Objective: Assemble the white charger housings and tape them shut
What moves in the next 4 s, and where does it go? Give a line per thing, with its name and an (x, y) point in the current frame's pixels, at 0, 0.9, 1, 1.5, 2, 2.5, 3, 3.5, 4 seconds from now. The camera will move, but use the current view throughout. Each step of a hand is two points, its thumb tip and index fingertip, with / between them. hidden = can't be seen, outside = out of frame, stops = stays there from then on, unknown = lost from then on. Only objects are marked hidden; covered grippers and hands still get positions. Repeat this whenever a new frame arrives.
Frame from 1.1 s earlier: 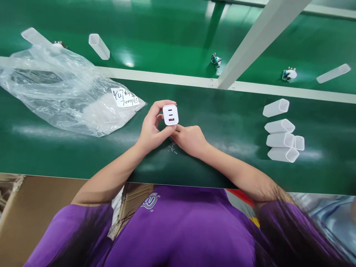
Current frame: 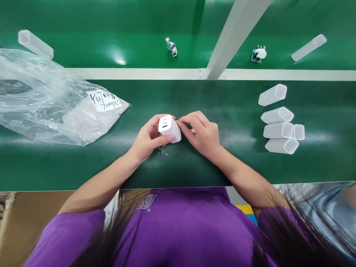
white charger housing: (169, 128) (173, 133) (174, 134) (176, 137) (177, 136) (173, 134) (171, 132) (171, 138) (173, 141)
white tape roll: (189, 143) (197, 140) (197, 140) hidden hidden hidden (206, 131) (195, 128) (189, 134)
left hand: (176, 138)/(172, 119) (178, 148)/(175, 124) (178, 150)/(176, 125) (175, 148)/(179, 126) (182, 153)/(181, 127) (181, 150)/(179, 123) (169, 139)/(176, 114) (174, 132)/(176, 125) (177, 137)/(178, 131)
right hand: (179, 120)/(177, 122) (186, 123)/(183, 127) (185, 124)/(183, 127) (186, 127)/(181, 128) (186, 131)/(179, 130) (184, 134)/(176, 131) (200, 103)/(189, 112) (188, 120)/(186, 115) (190, 126)/(181, 126)

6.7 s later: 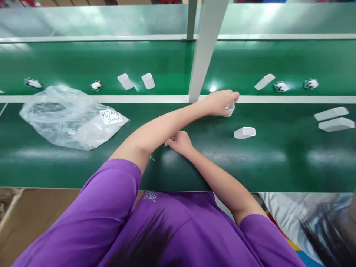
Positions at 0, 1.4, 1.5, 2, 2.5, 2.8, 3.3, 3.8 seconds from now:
white charger housing: (229, 108) (140, 135) (141, 135) (145, 134) (150, 136) (144, 132) (150, 133) (151, 134)
left hand: (222, 111)/(233, 104) (147, 139)/(153, 127) (147, 140)/(154, 127) (151, 142)/(155, 128) (157, 146)/(154, 131) (157, 139)/(153, 126) (157, 138)/(153, 130) (161, 142)/(158, 129)

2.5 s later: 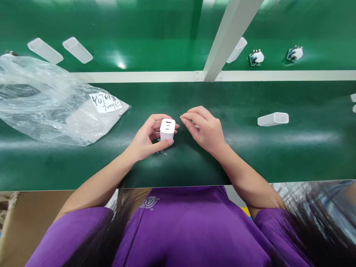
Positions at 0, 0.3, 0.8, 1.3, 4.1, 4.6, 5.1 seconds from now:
white tape roll: (192, 139) (191, 140) (192, 138) hidden hidden (184, 146) (183, 148)
white charger housing: (167, 130) (160, 126) (168, 127) (168, 127) hidden (164, 138) (163, 140)
left hand: (175, 141)/(168, 121) (175, 133)/(165, 115) (175, 131)/(166, 120) (178, 136)/(171, 118) unknown
right hand: (184, 118)/(180, 120) (177, 128)/(173, 129) (180, 125)/(175, 125) (181, 123)/(175, 123) unknown

